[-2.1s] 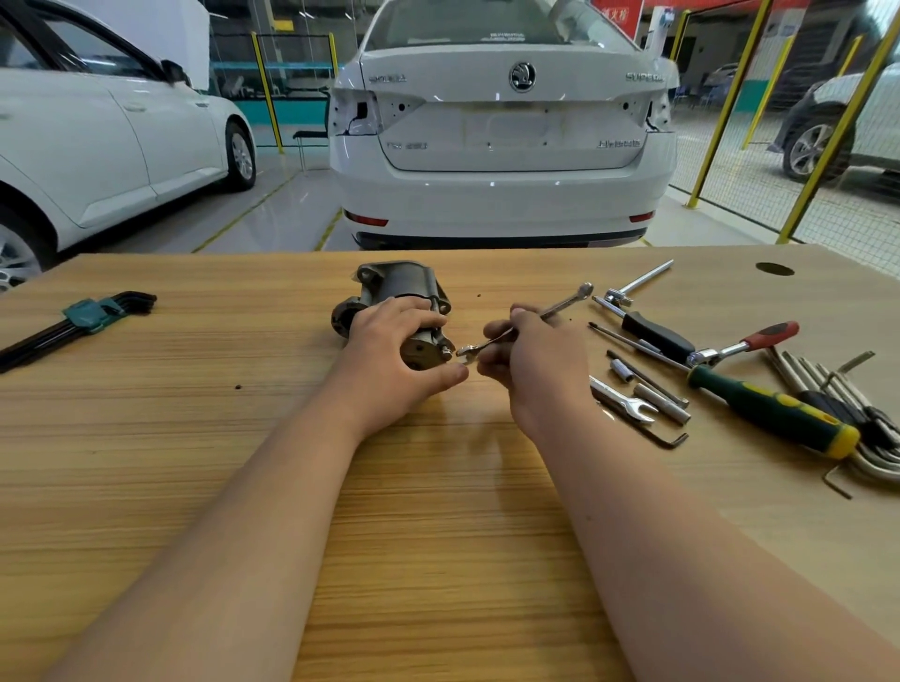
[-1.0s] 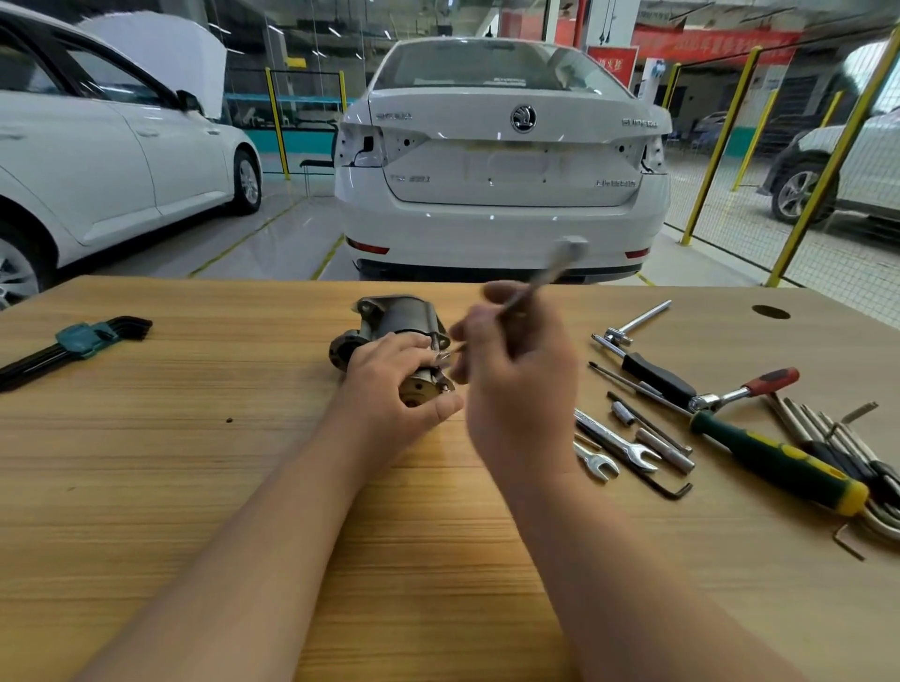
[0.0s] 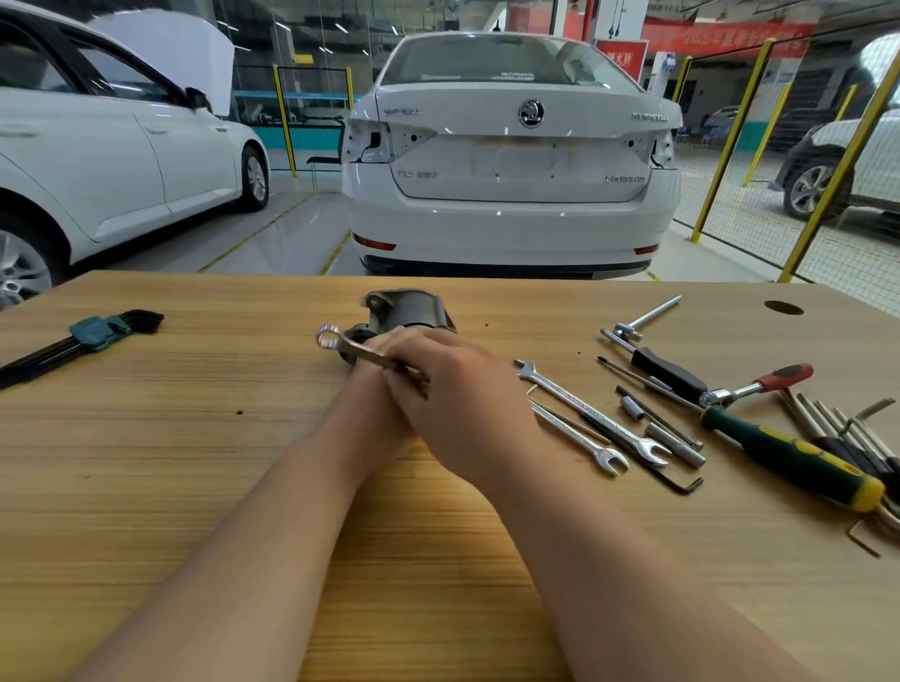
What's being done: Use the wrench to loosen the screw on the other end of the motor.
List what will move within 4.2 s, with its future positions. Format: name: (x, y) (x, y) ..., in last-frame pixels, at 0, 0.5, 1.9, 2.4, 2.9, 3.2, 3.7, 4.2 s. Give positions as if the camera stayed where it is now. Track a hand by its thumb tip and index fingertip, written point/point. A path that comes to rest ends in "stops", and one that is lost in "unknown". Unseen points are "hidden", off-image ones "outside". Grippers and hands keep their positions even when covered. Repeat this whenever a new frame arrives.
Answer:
silver combination wrench: (380, 359) (539, 354) (545, 336) (535, 361) (524, 343) (401, 367) (535, 346) (529, 363)
silver cylindrical motor casing: (411, 346) (424, 357) (425, 358) (423, 358) (422, 358) (415, 346) (423, 359) (423, 357)
left hand: (428, 375)/(448, 368) (461, 393)/(458, 336) (469, 400)/(458, 335) (473, 399)/(458, 339) (472, 387)/(457, 339) (443, 385)/(447, 342) (469, 398)/(458, 340) (471, 401)/(457, 343)
right hand: (388, 365)/(372, 343) (524, 344)/(520, 337) (526, 321)/(506, 329) (521, 345)/(504, 353) (499, 336)/(480, 344) (401, 379)/(393, 371) (515, 336)/(497, 336) (507, 347)/(492, 344)

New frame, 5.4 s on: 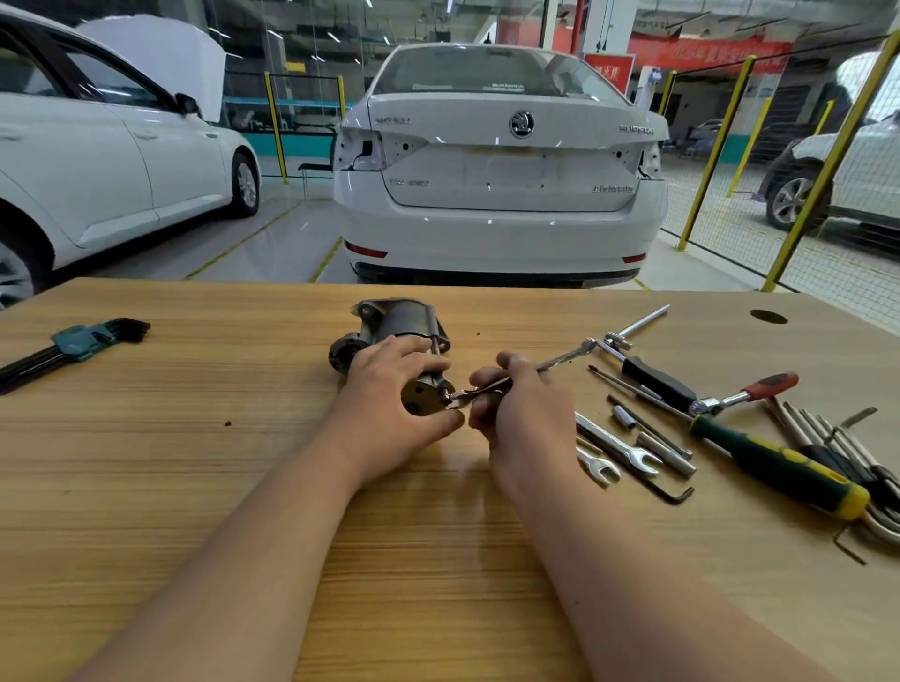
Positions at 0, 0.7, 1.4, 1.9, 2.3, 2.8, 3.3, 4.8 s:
silver combination wrench: (523, 373) (412, 347) (517, 387) (517, 362) (407, 324) (516, 379) (515, 356) (516, 378)
left hand: (465, 412)/(455, 349) (447, 394)/(450, 357) (453, 412)/(451, 355) (453, 409)/(449, 349) (443, 393)/(452, 357) (452, 410)/(451, 346) stops
right hand: (510, 360)/(494, 354) (400, 356)/(384, 352) (500, 375)/(490, 369) (496, 346)/(476, 345) (422, 354)/(408, 343) (503, 366)/(493, 369) (501, 348)/(488, 348) (504, 371)/(485, 372)

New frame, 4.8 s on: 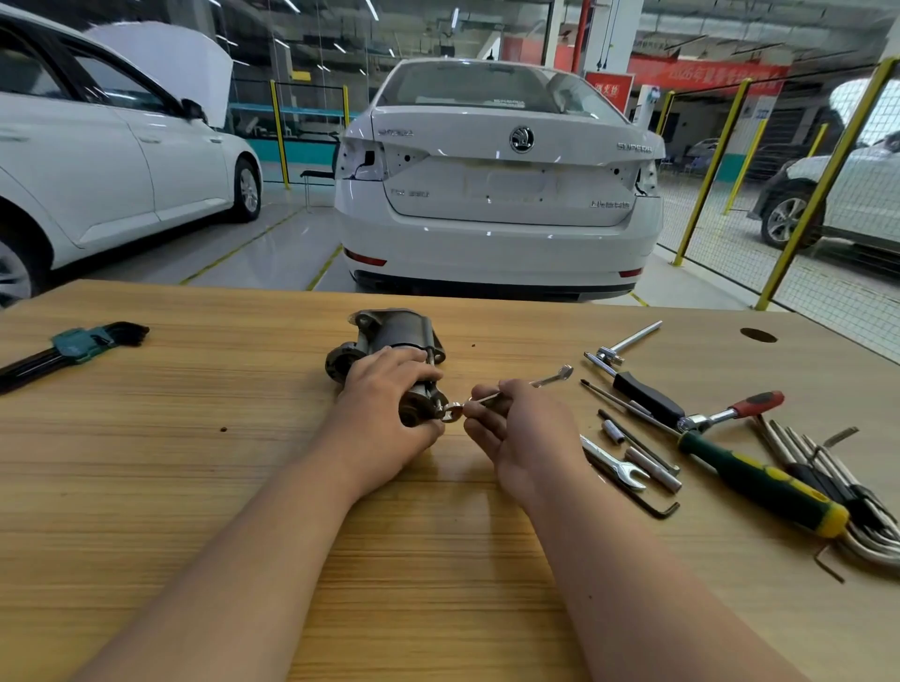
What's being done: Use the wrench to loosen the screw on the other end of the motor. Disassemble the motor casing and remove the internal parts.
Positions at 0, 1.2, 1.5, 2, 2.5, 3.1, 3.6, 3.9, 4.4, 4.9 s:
silver combination wrench: (506, 392) (638, 445) (601, 403) (528, 435) (484, 451) (540, 504) stops
silver cylindrical motor casing: (412, 381) (433, 413) (436, 427) (408, 419) (380, 437) (359, 423) (492, 409) (513, 398) (572, 381) (608, 402)
round metal end cover: (420, 405) (451, 436) (449, 458) (386, 443) (326, 428) (393, 440) (459, 451) (481, 430) (547, 403) (571, 420)
copper-wound armature: hidden hidden hidden hidden (436, 444) (374, 398) (540, 360) (570, 357) (593, 376) (613, 393)
left hand: (446, 419)/(446, 362) (472, 441)/(461, 378) (490, 471)/(461, 426) (414, 437)/(387, 383) (373, 404)/(365, 379) (336, 392)/(383, 375) (505, 425)/(479, 401) (535, 418)/(484, 395) (603, 402)/(536, 367) (606, 449)/(565, 328)
right hand: (496, 384)/(478, 384) (616, 465)/(630, 511) (593, 400)/(600, 404) (543, 453)/(526, 413) (504, 456)/(483, 430) (374, 487)/(408, 369) (498, 372)/(476, 380) (532, 357)/(494, 374) (621, 343)/(524, 357) (651, 369)/(573, 359)

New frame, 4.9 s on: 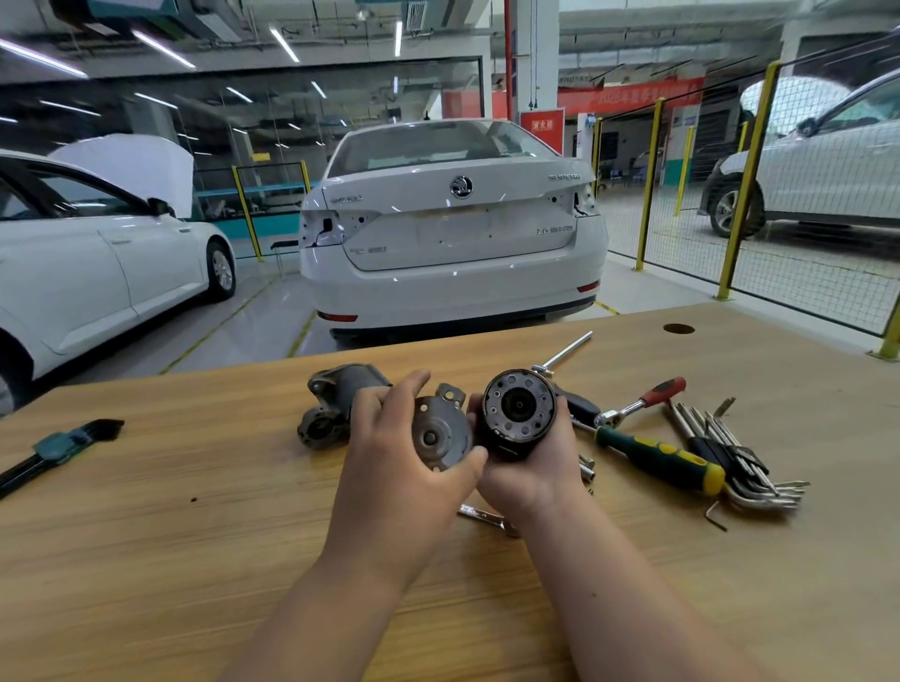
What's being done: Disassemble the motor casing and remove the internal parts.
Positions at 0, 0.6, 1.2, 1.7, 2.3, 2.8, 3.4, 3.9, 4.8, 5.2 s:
silver cylindrical motor casing: (516, 413) (517, 415) (454, 425) (369, 463) (383, 476) (394, 479) (267, 478) (241, 492) (264, 482) (257, 485)
round metal end cover: (437, 433) (372, 484) (306, 496) stops
copper-wound armature: (519, 405) (520, 408) (461, 385) (385, 453) (399, 470) (371, 482) (341, 495) (316, 481) (339, 487) (335, 487)
black brush holder ring: (517, 405) (518, 408) hidden hidden hidden hidden (351, 515) (374, 523) (478, 478) (478, 478)
left hand: (488, 452)/(439, 362) (406, 492)/(368, 419) (468, 438)/(470, 420) (434, 488)/(386, 423) (429, 498)/(383, 429) (435, 503)/(392, 431) (304, 442)/(306, 436) (249, 443)/(289, 443) (287, 442)/(335, 444) (277, 443)/(320, 440)
right hand: (545, 379)/(481, 382) (542, 385)/(482, 399) (439, 413)/(450, 390) (382, 461)/(366, 416) (396, 461)/(380, 428) (399, 473)/(383, 437) (370, 532)/(364, 451) (361, 558)/(362, 457) (319, 522)/(349, 451) (323, 525)/(349, 457)

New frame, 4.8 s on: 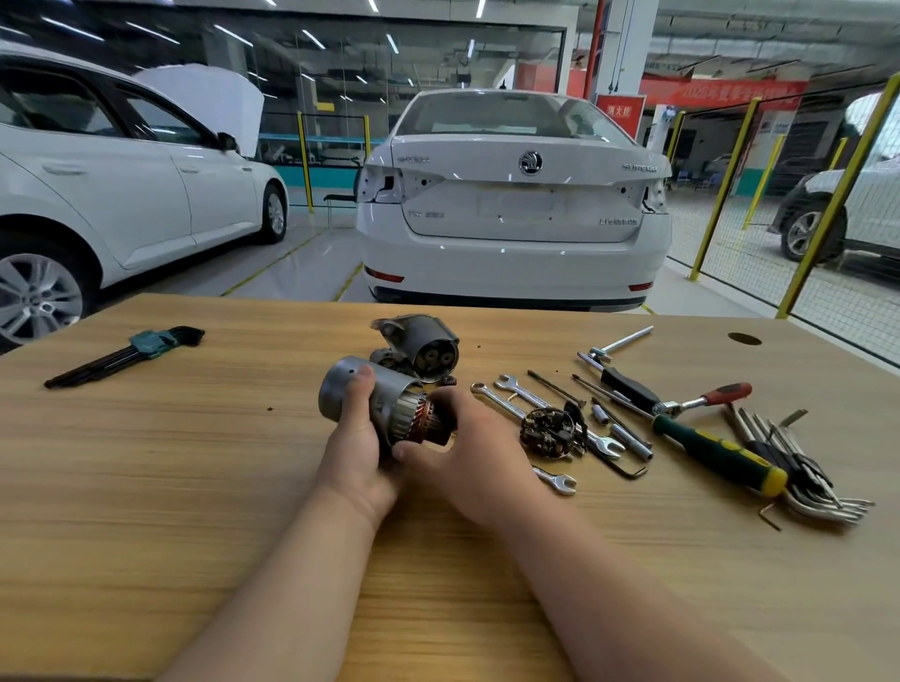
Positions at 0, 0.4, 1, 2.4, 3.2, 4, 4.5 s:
silver cylindrical motor casing: (363, 395) (354, 397) (354, 408) (335, 408) (335, 408) (335, 408) (194, 427)
dark grey cast drive housing: (418, 347) (418, 347) (418, 347) (480, 331) (529, 373) (497, 464) (524, 441)
copper-wound armature: (415, 418) (411, 418) (430, 435) hidden (464, 402) stops
left hand: (377, 367)/(409, 380) (368, 366)/(394, 375) (387, 383)/(328, 393) (468, 359)/(453, 345) (483, 432)/(479, 427) (378, 377)/(401, 374) (230, 401)/(172, 387)
right hand: (394, 445)/(423, 389) (396, 448)/(424, 393) (416, 454)/(447, 413) (488, 318)/(459, 329) (514, 378)/(549, 358) (469, 507)/(523, 411) (498, 457)/(557, 391)

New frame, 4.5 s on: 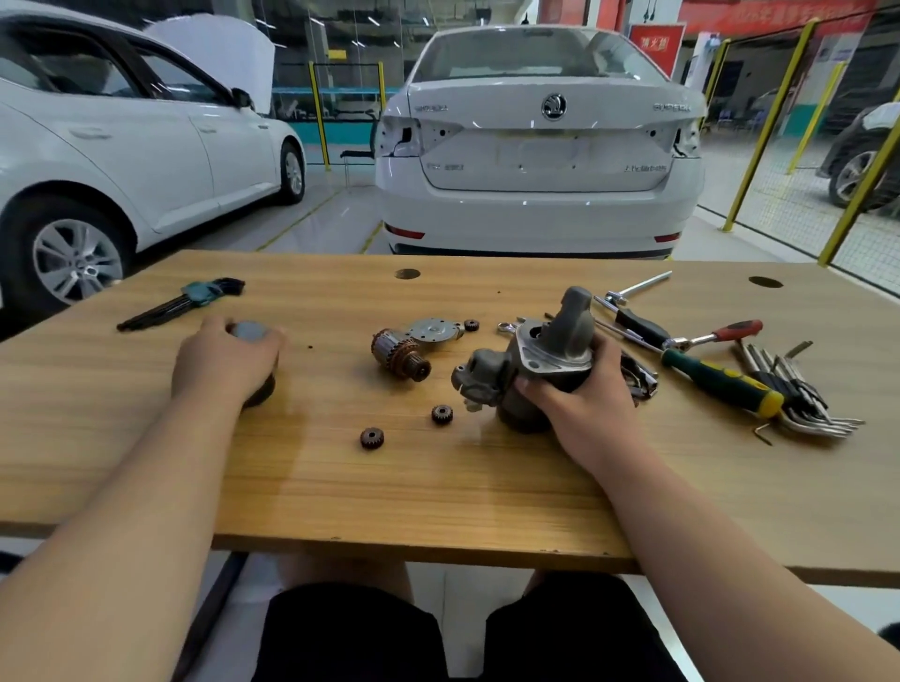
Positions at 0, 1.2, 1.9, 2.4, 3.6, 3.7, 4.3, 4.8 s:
silver cylindrical motor casing: (249, 359) (411, 331) (418, 328) hidden (431, 327) (436, 328) (411, 312) (372, 315)
dark grey cast drive housing: (539, 366) (587, 238) (586, 290) (589, 302) stops
copper-wound armature: (399, 354) (399, 354) (399, 354) (399, 354) (399, 354) (399, 354) (399, 354) (421, 328)
black brush holder ring: (637, 380) (637, 380) (637, 380) (612, 403) (532, 374) (533, 369) (536, 397) (536, 397)
pinion drive shaft assembly: (523, 412) (521, 344) (521, 344) (521, 344) (521, 344) (521, 344) (501, 333) (433, 331)
beige plastic shift fork: hidden (498, 366) (499, 363) hidden hidden (471, 394) stops
left hand: (278, 336)/(228, 324) (430, 313)/(400, 302) (527, 357)/(497, 320) (488, 349)/(460, 354) (495, 360)/(428, 310) (485, 340)/(418, 305) (427, 321)/(391, 300) (394, 320)/(352, 304)
right hand: (515, 379)/(570, 322) (565, 231)/(606, 249) (563, 312)/(622, 284) (586, 354)/(614, 328) (503, 381)/(558, 321) (506, 375)/(559, 320) (480, 320)/(505, 295) (402, 326)/(430, 304)

